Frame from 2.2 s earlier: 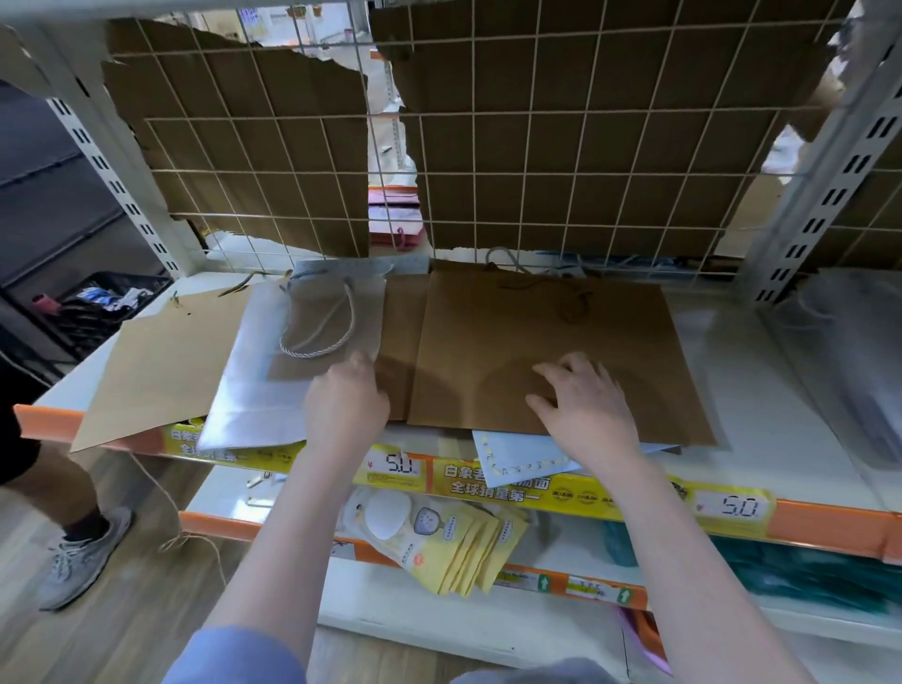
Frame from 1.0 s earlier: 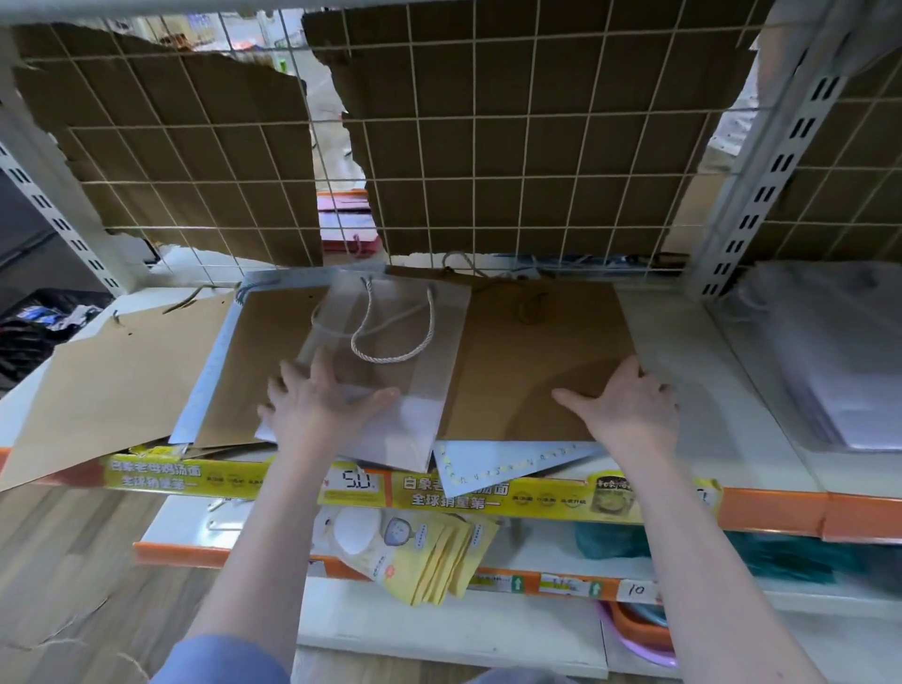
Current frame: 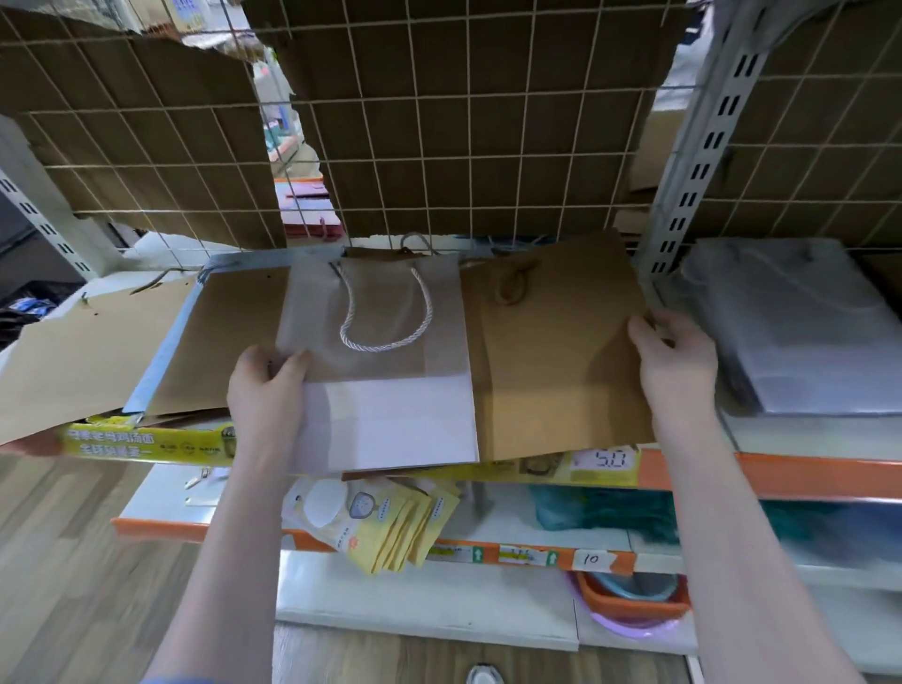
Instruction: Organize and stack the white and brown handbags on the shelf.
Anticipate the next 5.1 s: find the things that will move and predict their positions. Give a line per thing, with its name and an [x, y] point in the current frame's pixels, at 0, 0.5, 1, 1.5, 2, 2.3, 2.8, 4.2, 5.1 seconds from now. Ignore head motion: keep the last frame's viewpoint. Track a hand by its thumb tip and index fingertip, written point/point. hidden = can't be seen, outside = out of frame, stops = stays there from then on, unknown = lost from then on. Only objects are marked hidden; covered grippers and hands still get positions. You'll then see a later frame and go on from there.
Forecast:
white translucent handbag: [378, 364] [421, 427] [598, 425] outside outside outside outside [818, 345] [749, 334]
brown paper handbag with cord handle: [543, 353] [642, 471] outside outside outside outside outside outside outside
left hand: [302, 350]/[294, 357] [336, 431]/[327, 444] [550, 430]/[547, 446] outside outside outside outside [866, 313]/[836, 320] [763, 311]/[743, 291]
right hand: [638, 315]/[647, 304] [783, 437]/[776, 422] outside outside outside outside outside outside [890, 300]/[871, 290]

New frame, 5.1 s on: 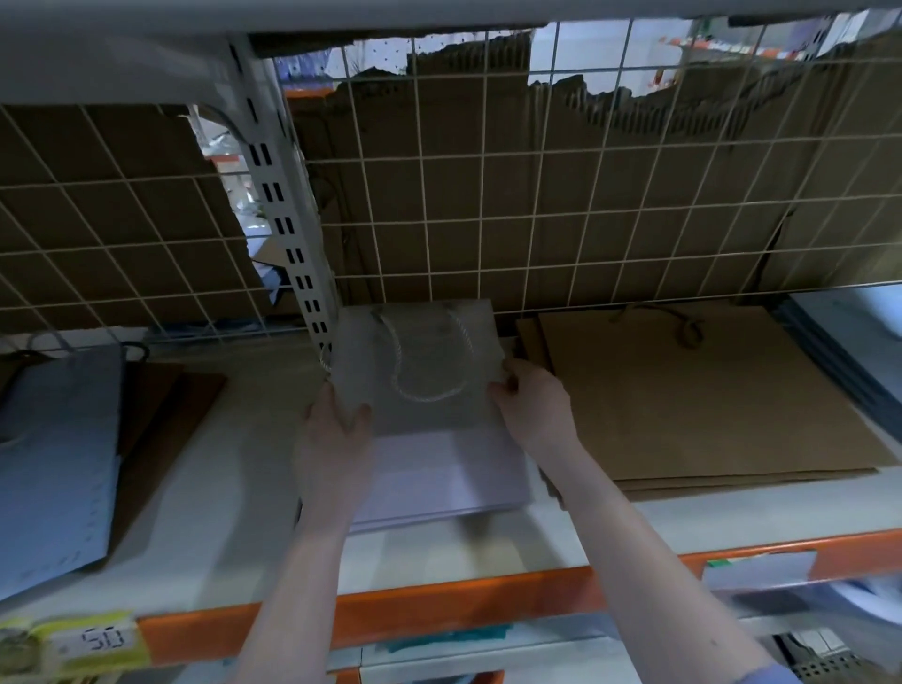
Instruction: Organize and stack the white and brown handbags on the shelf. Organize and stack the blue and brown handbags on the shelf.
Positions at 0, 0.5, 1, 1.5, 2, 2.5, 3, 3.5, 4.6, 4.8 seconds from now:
blue Prince handbag: [56, 465] [56, 465] [56, 465] [56, 465] [56, 465] [56, 465] [79, 476] [103, 475] [115, 459] [130, 462]
left hand: [363, 403]/[358, 379] [358, 404]/[357, 384] [343, 406]/[339, 383] [269, 492]/[243, 455] outside outside outside outside outside outside
right hand: [497, 375]/[497, 362] [496, 375]/[494, 365] [503, 375]/[504, 358] [438, 433]/[443, 410] [197, 487]/[219, 458] outside/[25, 466] [21, 494]/[120, 439] [46, 481]/[119, 467] [69, 492]/[107, 505] [83, 505]/[121, 509]

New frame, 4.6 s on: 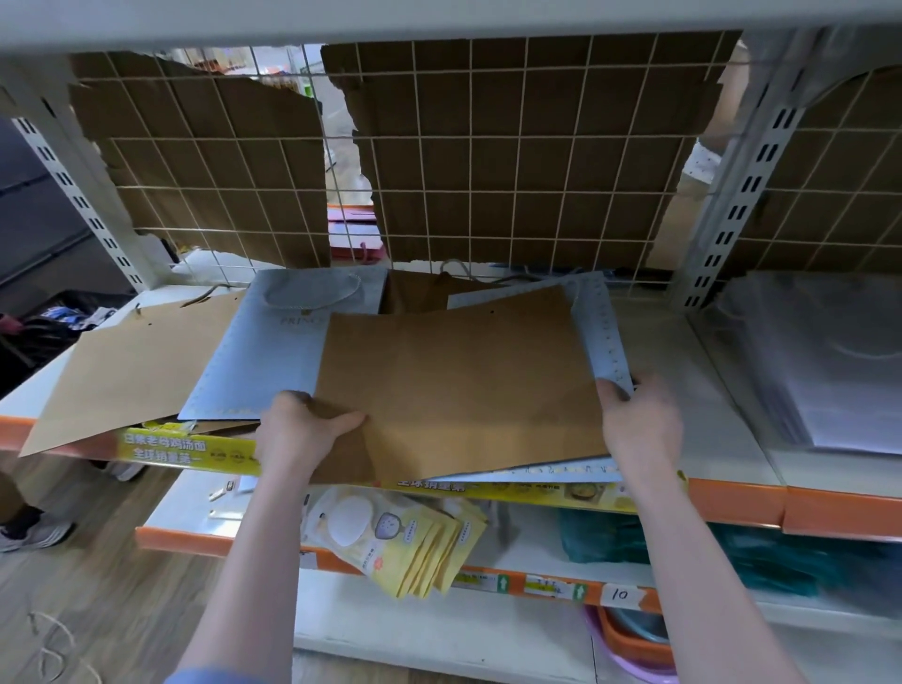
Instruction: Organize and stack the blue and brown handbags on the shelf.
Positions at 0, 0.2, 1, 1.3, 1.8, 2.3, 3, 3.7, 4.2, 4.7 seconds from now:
plain brown paper handbag: [454, 391] [451, 386] [531, 409] [701, 451] [859, 465] outside outside outside outside outside
blue Prince handbag: [599, 360] [608, 364] [792, 405] outside outside outside outside outside outside outside
left hand: [365, 408]/[309, 401] [346, 403]/[319, 394] [403, 407]/[407, 444] [618, 470]/[615, 501] [805, 450]/[825, 519] outside outside outside outside outside
right hand: [607, 374]/[623, 391] [617, 386]/[626, 397] outside outside outside outside outside outside outside outside

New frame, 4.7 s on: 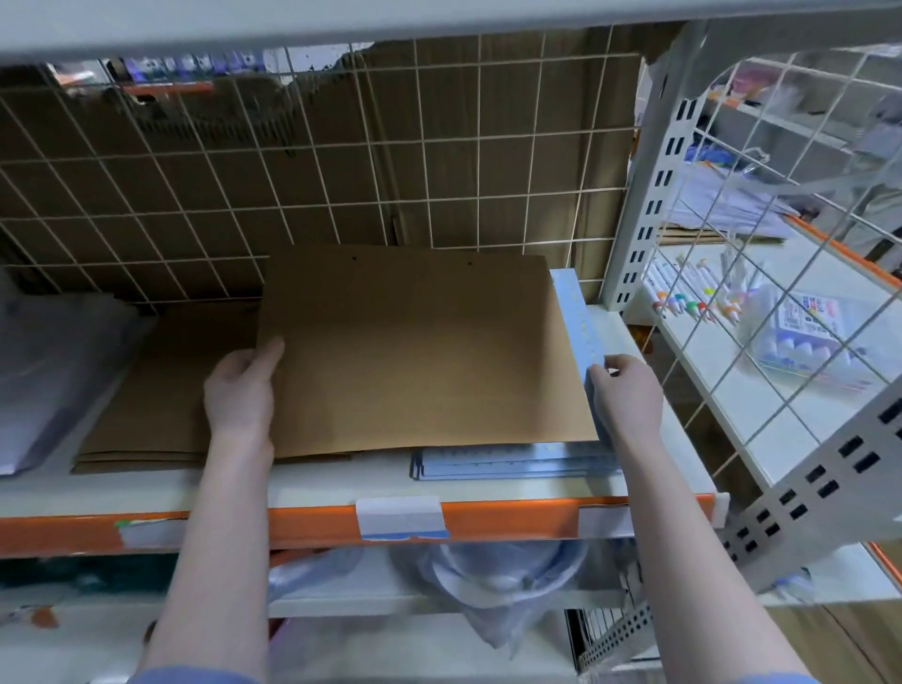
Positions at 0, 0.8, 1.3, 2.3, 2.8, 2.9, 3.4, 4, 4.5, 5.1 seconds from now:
plain brown paper handbag: [420, 353] [340, 374] [258, 355] [266, 372] stops
blue Prince handbag: [581, 353] [549, 364] stops
left hand: [272, 334]/[264, 338] [195, 368]/[182, 379] [134, 356]/[122, 339] [115, 428]/[110, 390] outside outside outside outside outside outside
right hand: [604, 366]/[599, 362] [473, 355]/[481, 338] [345, 350]/[372, 337] [250, 447]/[267, 438] outside/[21, 454] outside outside outside outside outside

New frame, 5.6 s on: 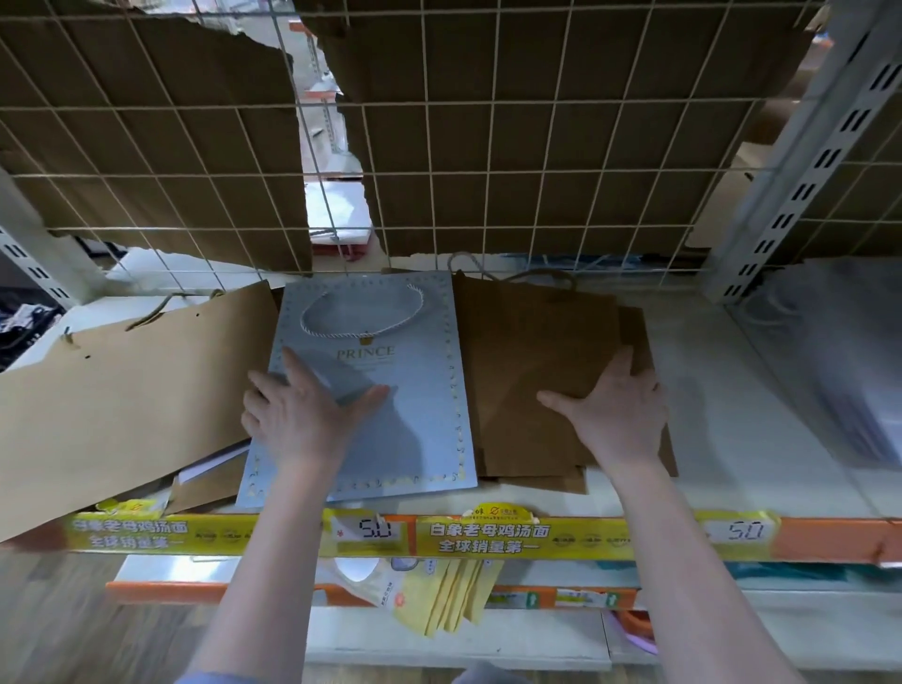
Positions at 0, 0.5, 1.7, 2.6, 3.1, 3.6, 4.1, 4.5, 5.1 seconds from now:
blue Prince handbag: [364, 384] [430, 390] [453, 385] [512, 536] [761, 628] outside outside outside outside
brown paper handbag with cord handle: [536, 374] [570, 371] [622, 364] [820, 562] outside outside outside outside outside
left hand: [387, 386]/[278, 348] [386, 386]/[330, 372] [383, 360]/[355, 361] [424, 500]/[391, 480] [659, 580]/[608, 555] outside outside outside outside
right hand: [538, 389]/[632, 345] [570, 390]/[627, 341] [679, 360]/[672, 337] outside outside outside outside outside outside

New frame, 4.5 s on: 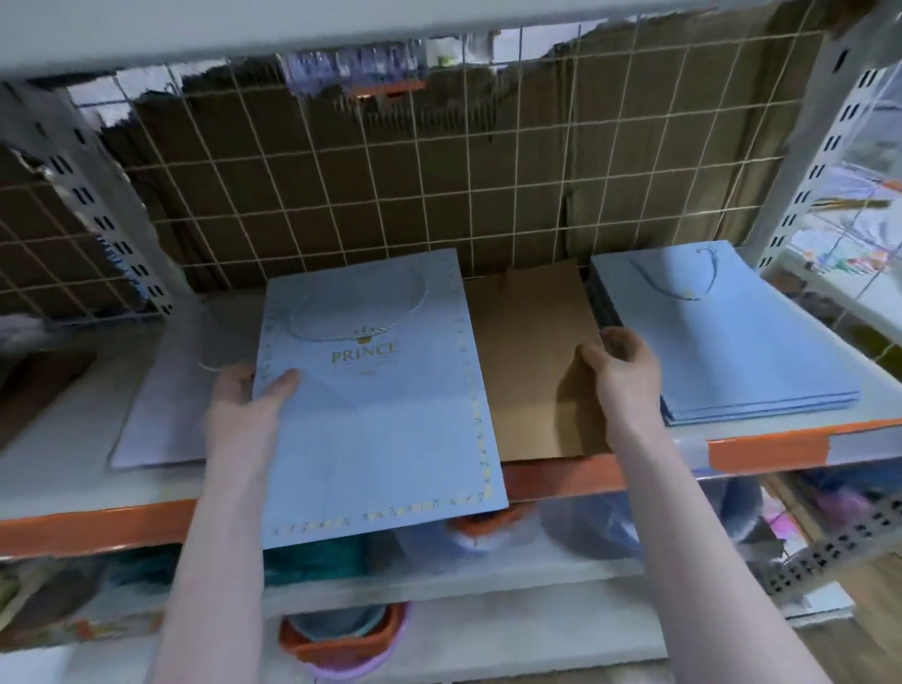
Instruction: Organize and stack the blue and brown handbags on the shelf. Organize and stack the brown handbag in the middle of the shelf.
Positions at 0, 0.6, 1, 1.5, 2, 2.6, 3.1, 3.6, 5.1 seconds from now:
blue Prince handbag: [376, 392] [429, 366] [440, 371] [493, 368] [693, 324] [712, 315] [712, 324] [721, 319] hidden
brown paper handbag with cord handle: [533, 364] [556, 333] [556, 335] [605, 319] [605, 319] [605, 319] [605, 319] [605, 319] hidden
left hand: [298, 368]/[285, 365] [358, 350]/[363, 342] [376, 346]/[369, 347] [425, 337]/[403, 337] [606, 312]/[593, 296] [658, 306]/[642, 310] [642, 322]/[629, 316] [639, 335]/[605, 319] outside
right hand: [584, 342]/[594, 325] [585, 325]/[591, 313] [576, 331]/[585, 319] [629, 328]/[616, 330] [777, 303]/[765, 291] [782, 300]/[766, 300] [789, 311]/[788, 321] [776, 314]/[770, 302] outside

